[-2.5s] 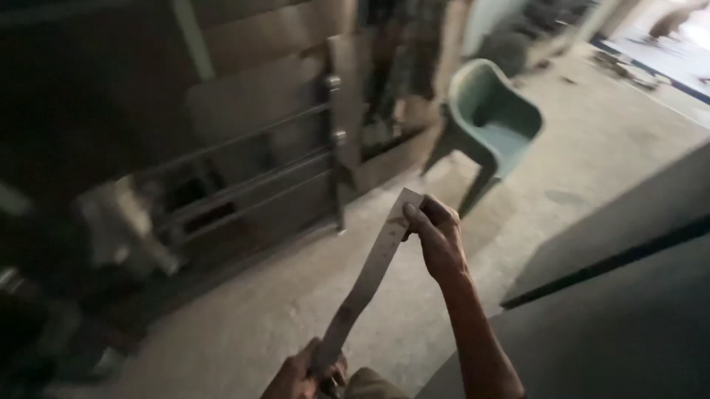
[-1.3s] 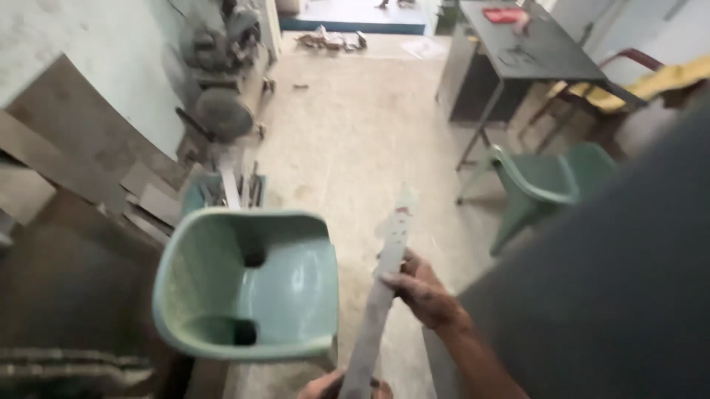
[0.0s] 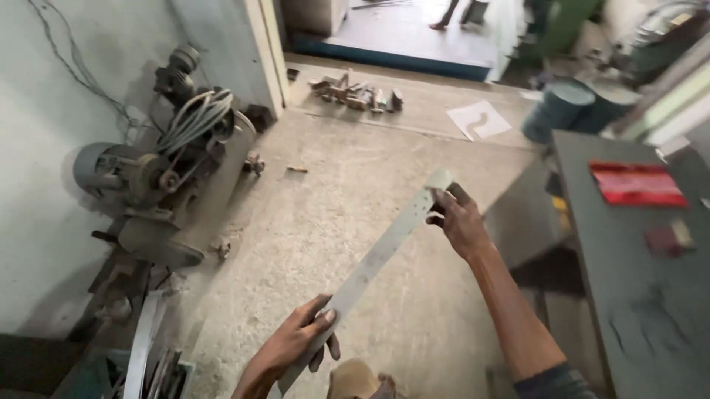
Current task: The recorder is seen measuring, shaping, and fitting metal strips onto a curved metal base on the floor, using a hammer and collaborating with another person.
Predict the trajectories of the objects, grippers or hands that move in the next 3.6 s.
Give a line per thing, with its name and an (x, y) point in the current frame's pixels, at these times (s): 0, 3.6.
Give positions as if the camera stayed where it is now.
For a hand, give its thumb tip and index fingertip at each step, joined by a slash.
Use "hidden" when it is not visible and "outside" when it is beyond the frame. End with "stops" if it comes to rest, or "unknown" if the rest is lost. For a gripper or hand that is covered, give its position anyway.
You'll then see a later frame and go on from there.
long thin metal strip: (349, 294) outside
left hand: (331, 313)/(338, 308) outside

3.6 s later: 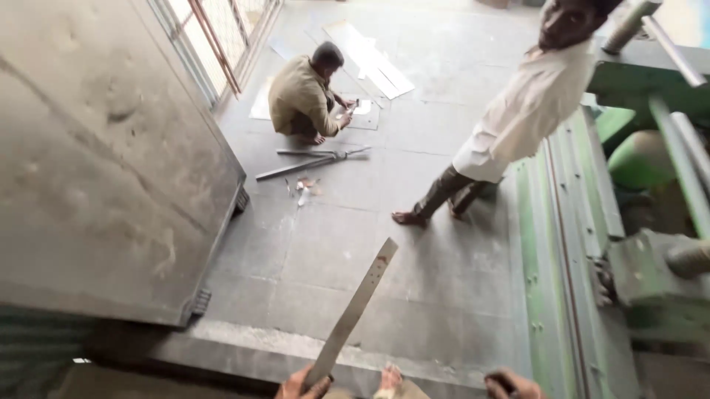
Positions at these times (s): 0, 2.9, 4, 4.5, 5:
long thin metal strip: (338, 338) (428, 50) (404, 101) (402, 108) (402, 98)
large stained metal sheet: (372, 58) (372, 58) (381, 49) (389, 57) (389, 57)
left hand: (322, 377)/(321, 362) (435, 43)/(427, 57) (405, 97)/(397, 100) (397, 101)/(389, 103) (401, 94)/(397, 96)

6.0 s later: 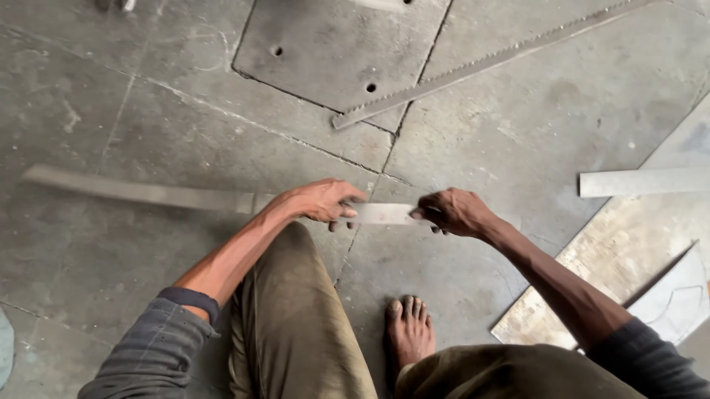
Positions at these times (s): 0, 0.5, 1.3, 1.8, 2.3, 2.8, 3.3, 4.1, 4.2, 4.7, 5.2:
long thin metal strip: (266, 204) (259, 210) (260, 201) (266, 187) (248, 190) (246, 186) (267, 186) (286, 202) (289, 204) (293, 205) (292, 191)
wooden-handled hammer: outside outside outside outside outside outside (209, 3) (333, 248) (331, 230) (331, 234) (363, 256)
left hand: (354, 216)/(366, 210) (349, 219)/(356, 210) (349, 205)/(345, 198) (244, 181)/(235, 162) (252, 203)/(252, 173) (248, 194)/(249, 167) (251, 198)/(255, 172) (273, 218)/(287, 193) (277, 218)/(289, 192) (279, 214)/(293, 188) (273, 202)/(281, 192)
right hand: (414, 217)/(420, 218) (416, 224)/(423, 234) (425, 217)/(431, 221) (408, 169)/(400, 151) outside outside (209, 52)/(207, 41) (334, 255)/(331, 223) (332, 238)/(325, 208) (328, 240)/(313, 215) (349, 266)/(346, 232)

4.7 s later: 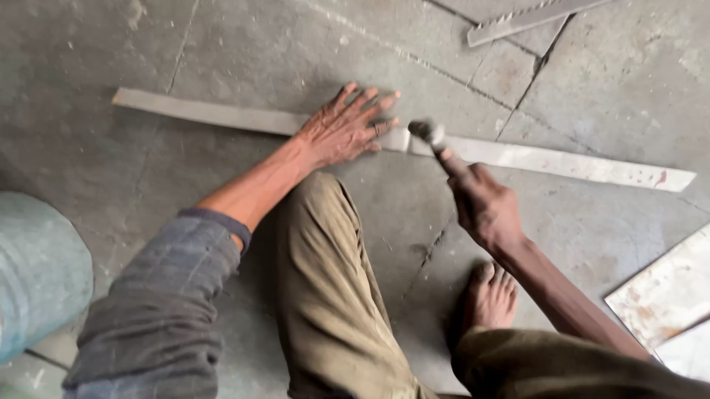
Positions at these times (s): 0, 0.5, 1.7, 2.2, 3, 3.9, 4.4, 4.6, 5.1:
long thin metal strip: (397, 139) (400, 122) (397, 128) (406, 128) (444, 133) (417, 141) (325, 133) (295, 140) (215, 111)
wooden-handled hammer: (460, 175) (491, 205) (448, 162) (569, 171) (678, 213) (695, 217) stops
left hand: (379, 149)/(399, 119) (376, 133)/(386, 122) (379, 128)/(388, 37) (431, 152)/(443, 119) (458, 153)/(480, 136) (391, 144)/(413, 120) (461, 206)/(479, 155) (438, 195)/(450, 171) (389, 167)/(391, 158)
right hand: (452, 182)/(443, 150) (479, 213)/(481, 175) (444, 171)/(433, 143) (556, 172)/(559, 128) (672, 209)/(696, 177) (633, 176)/(606, 180) (557, 202)/(541, 200) (539, 219)/(526, 218) (504, 91)/(491, 86)

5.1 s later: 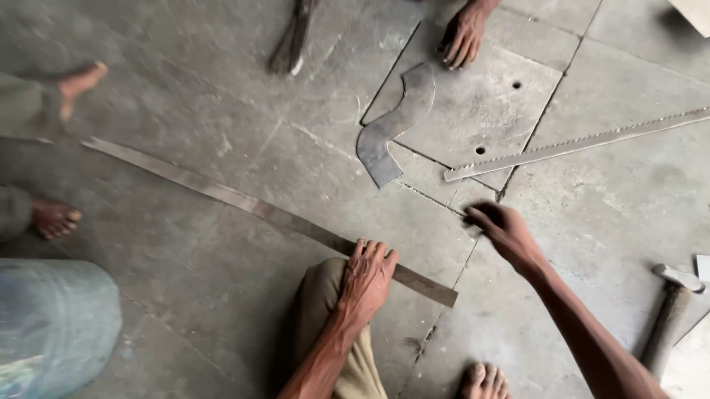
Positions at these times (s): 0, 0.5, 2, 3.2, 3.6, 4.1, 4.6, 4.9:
long thin metal strip: (266, 212) (261, 206) (362, 233) (395, 238) (405, 239) (406, 242) (408, 240) (411, 239)
S-curved sheet metal piece: (394, 124) (401, 127) (517, 234) stops
left hand: (390, 263)/(392, 256) (379, 267)/(385, 255) (479, 284)/(500, 270) (479, 291)/(483, 291) (477, 294)/(483, 293) (509, 311)/(512, 306) stops
right hand: (473, 211)/(466, 208) (390, 196)/(411, 159) (556, 316)/(537, 303) (543, 344)/(543, 328) (540, 342)/(545, 327) (538, 343)/(542, 329) (539, 339)/(544, 326) (548, 337)/(553, 326)

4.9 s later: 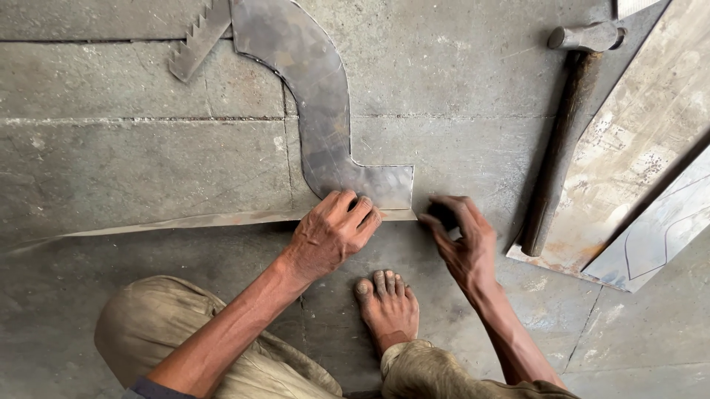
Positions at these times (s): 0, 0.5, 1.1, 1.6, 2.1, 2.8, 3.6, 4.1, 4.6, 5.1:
long thin metal strip: (177, 223) (173, 225) (149, 233) (156, 211) (155, 209) (159, 191) (171, 147) (150, 142) (130, 102) (138, 138)
S-curved sheet metal piece: (325, 111) (325, 111) (325, 111) (325, 111) (325, 111) (325, 111) (325, 111) (325, 111) (325, 111) (309, 126)
left hand: (363, 218)/(369, 208) (365, 219)/(371, 210) (305, 216)/(313, 209) (310, 219)/(313, 214) (335, 214)/(339, 207) (328, 242)/(328, 246) (326, 237)/(319, 239) (307, 216)/(305, 220) (311, 137)/(331, 92) (272, 105)/(332, 90)
right hand: (424, 220)/(426, 205) (405, 229)/(394, 207) (409, 229)/(391, 205) (407, 226)/(390, 208) (411, 226)/(390, 206) (400, 242)/(384, 230) (364, 245)/(345, 233) (368, 237)/(347, 228) (378, 228)/(346, 206) (382, 217)/(370, 212)

